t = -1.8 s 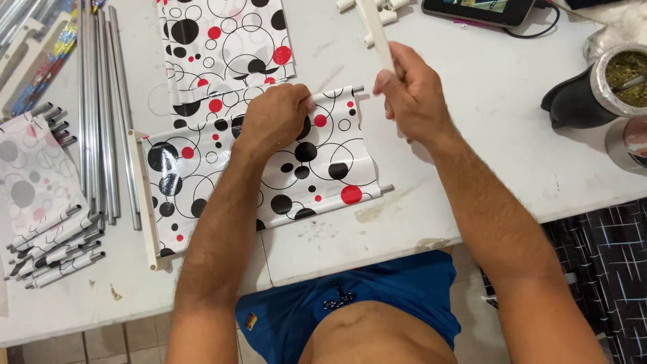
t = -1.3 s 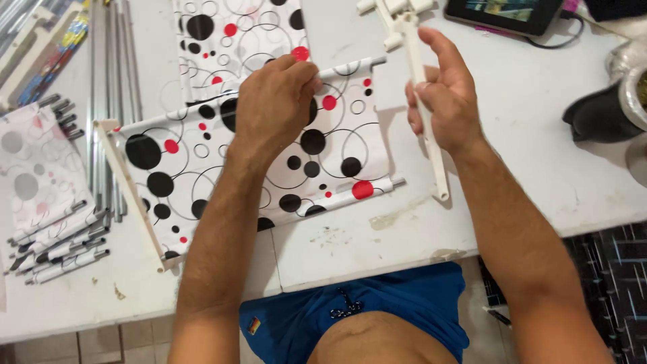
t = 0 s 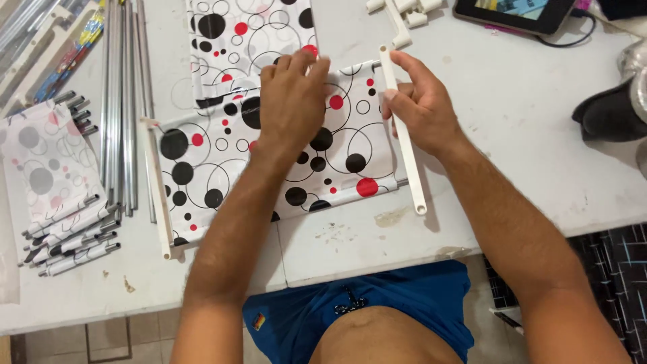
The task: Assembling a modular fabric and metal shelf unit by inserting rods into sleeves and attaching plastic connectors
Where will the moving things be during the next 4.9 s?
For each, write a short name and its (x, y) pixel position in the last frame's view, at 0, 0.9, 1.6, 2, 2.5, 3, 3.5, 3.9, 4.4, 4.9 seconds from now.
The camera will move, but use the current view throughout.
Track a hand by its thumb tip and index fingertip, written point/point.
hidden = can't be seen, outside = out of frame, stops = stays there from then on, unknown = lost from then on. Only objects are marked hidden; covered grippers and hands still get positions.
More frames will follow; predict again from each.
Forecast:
dotted fabric shelf panel with rods: (265, 160) (271, 154) (248, 143) (224, 155) (213, 147) (208, 144) (208, 140) (210, 137) (216, 127) (228, 118)
white plastic connector bar: (402, 131) (389, 127) (383, 115) (360, 106) (361, 95) (362, 94) (366, 93) (370, 91) (373, 95) (381, 78)
left hand: (321, 85)/(326, 85) (387, 179)/(383, 179) (408, 196)/(383, 181) (393, 174)/(374, 164) (374, 158)/(372, 159) (397, 173)/(376, 159) (393, 173)/(377, 154) (378, 162)/(379, 154) (376, 160)/(377, 159) (162, 191)/(123, 175)
right hand: (392, 95)/(391, 56) (378, 129)/(377, 80) (376, 114)/(375, 76) (364, 134)/(356, 107) (371, 125)/(362, 100) (367, 127)/(361, 100) (372, 124)/(365, 98) (380, 119)/(370, 96) (377, 125)/(372, 99) (386, 113)/(379, 85)

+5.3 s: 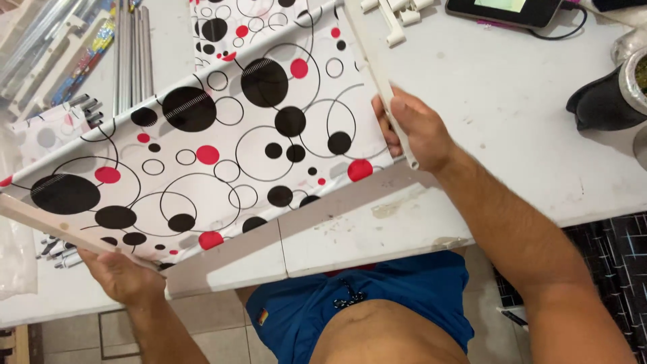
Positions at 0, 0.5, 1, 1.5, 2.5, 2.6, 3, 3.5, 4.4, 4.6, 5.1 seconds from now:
dotted fabric shelf panel with rods: (217, 154) (274, 174) (310, 190) (342, 232) (342, 284) (345, 284) (342, 268) (305, 182) (298, 198) (293, 194) (264, 86)
white plastic connector bar: (380, 81) (449, 120) (506, 155) (542, 212) (558, 268) (555, 270) (538, 263) (484, 157) (492, 175) (474, 169) (424, 58)
left hand: (103, 253)/(84, 226) (147, 243)/(164, 238) (174, 247)/(185, 213) (157, 228)/(136, 178) (122, 268)/(155, 269) (129, 274)/(156, 273) (128, 267)/(156, 241) (184, 263)/(200, 254) (166, 264)/(187, 252) (186, 266)/(179, 257) (164, 163)/(165, 168)
right hand: (392, 100)/(375, 112) (451, 156)/(438, 173) (495, 199)/(479, 209) (574, 207)/(584, 125) (597, 249)/(573, 257) (597, 241)/(576, 252) (576, 231)/(557, 239) (477, 198)/(467, 177) (487, 217)/(468, 232) (479, 201)/(461, 223) (411, 79)/(406, 79)

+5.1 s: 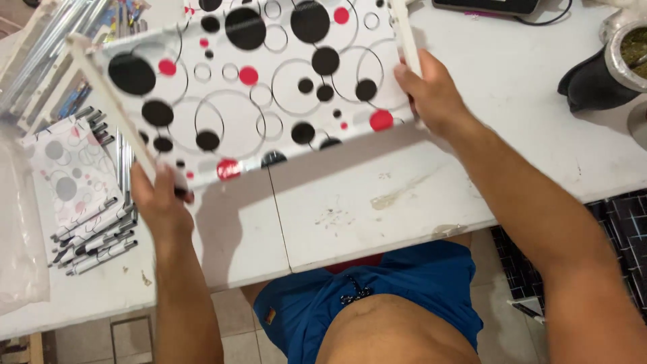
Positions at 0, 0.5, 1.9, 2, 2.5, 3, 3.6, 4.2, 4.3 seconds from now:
dotted fabric shelf panel with rods: (258, 89) (262, 71) outside (40, 225) stops
white plastic connector bar: (408, 49) (397, 36) hidden hidden hidden hidden hidden hidden hidden
dotted fabric sheet: (246, 41) (246, 41) (246, 41) (246, 41) (246, 41) (247, 33) (238, 42) (225, 40) (231, 43)
left hand: (164, 166)/(165, 171) (165, 139)/(176, 151) (6, 309)/outside (36, 279)/outside (280, 87)/(268, 64) (300, 67)/(288, 67) (276, 59)/(273, 73) (235, 81)/(239, 68) (236, 89)/(243, 80)
right hand: (398, 70)/(393, 70) (388, 63)/(385, 58) (398, 86)/(392, 68) (390, 88)/(385, 72) (365, 116)/(361, 105) (363, 119)/(359, 110) stops

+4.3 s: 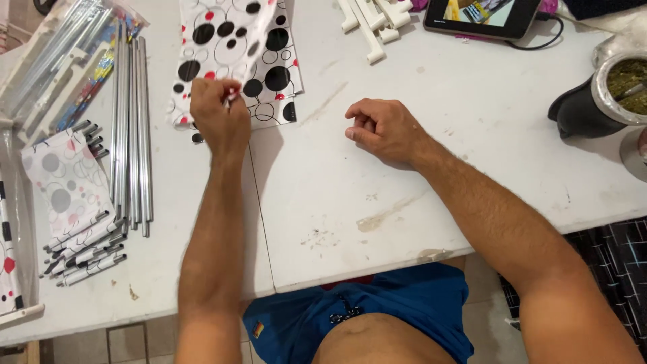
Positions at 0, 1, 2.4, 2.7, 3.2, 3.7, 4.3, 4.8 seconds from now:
dotted fabric sheet: (224, 53) (323, 200) (314, 200) (314, 200) (314, 200) (312, 200) (288, 230) (287, 230)
metal rod: hidden hidden (148, 161) (156, 157) (221, 155) (406, 136) (484, 181) (367, 160)
metal rod: hidden hidden (138, 168) (143, 160) (226, 155) (397, 135) (487, 178) (380, 163)
left hand: (231, 96)/(237, 88) (273, 262)/(267, 238) (129, 166)/(122, 169) (124, 168)/(123, 172) (227, 184)/(243, 185) (352, 226)/(345, 205) (365, 207)/(365, 181) (357, 155)/(360, 154)
right hand: (353, 132)/(349, 120) (348, 168)/(346, 143) (353, 173)/(347, 151) (352, 173)/(345, 150) (345, 161)/(338, 135) (399, 107)/(371, 106) (488, 196)/(482, 177) (402, 141)/(402, 132)

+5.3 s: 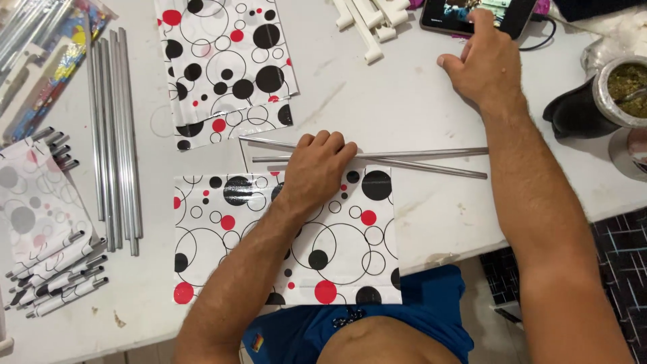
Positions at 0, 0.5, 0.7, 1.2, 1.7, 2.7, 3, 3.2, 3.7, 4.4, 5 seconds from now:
metal rod: (362, 157) (362, 157) (362, 157) (362, 157) (362, 157) (412, 178) (513, 183) (523, 201) (513, 215) (498, 220) (505, 224)
metal rod: (374, 155) (374, 155) (374, 155) (374, 155) (374, 155) (433, 184) (523, 187) (535, 208) (527, 221) (514, 220) (524, 225)
left hand: (341, 157)/(350, 153) (338, 158)/(349, 152) (339, 157)/(349, 152) (339, 157)/(348, 152) (339, 157)/(348, 152) (384, 178)/(395, 176) (381, 194)/(376, 173) (380, 190)/(376, 174) stops
right hand: (443, 61)/(470, 28) (450, 56)/(490, 4) (451, 54)/(476, 18) (456, 54)/(483, 35) (456, 55)/(484, 8) (456, 189)/(447, 178) (545, 217)/(545, 204) (568, 232)/(567, 220) (554, 243)/(558, 235) (540, 243)/(539, 235) (553, 250)/(551, 245)

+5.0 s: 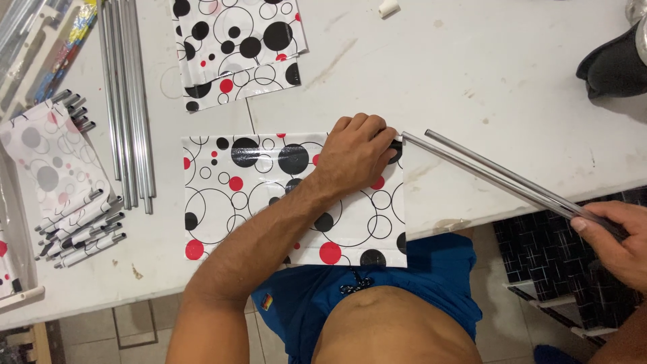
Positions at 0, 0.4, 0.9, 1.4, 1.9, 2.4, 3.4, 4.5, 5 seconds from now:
dotted fabric sheet: (294, 199) (295, 199) (295, 200) (295, 200) (262, 193) (282, 207) (298, 188) (304, 150) (301, 146)
metal rod: (526, 191) (522, 192) (526, 192) (527, 190) (484, 146) (401, 130) (339, 116) (299, 88) (299, 86)
metal rod: (546, 193) (542, 195) (546, 194) (532, 201) (469, 145) (392, 131) (406, 94) (393, 69) (404, 66)
left hand: (391, 149)/(389, 137) (391, 149)/(388, 139) (391, 149)/(389, 138) (386, 142)/(390, 140) (369, 144)/(368, 128) (349, 138)/(348, 138) (247, 141)/(237, 138) (199, 132)/(183, 116) (410, 209)/(409, 171)
right hand: (576, 219)/(575, 213) (572, 222)/(574, 215) (579, 223)/(578, 216) (573, 215)/(578, 202) (496, 151)/(491, 142) (418, 131)/(415, 122) (430, 89)/(431, 87) (419, 77)/(415, 75) (426, 77)/(431, 76)

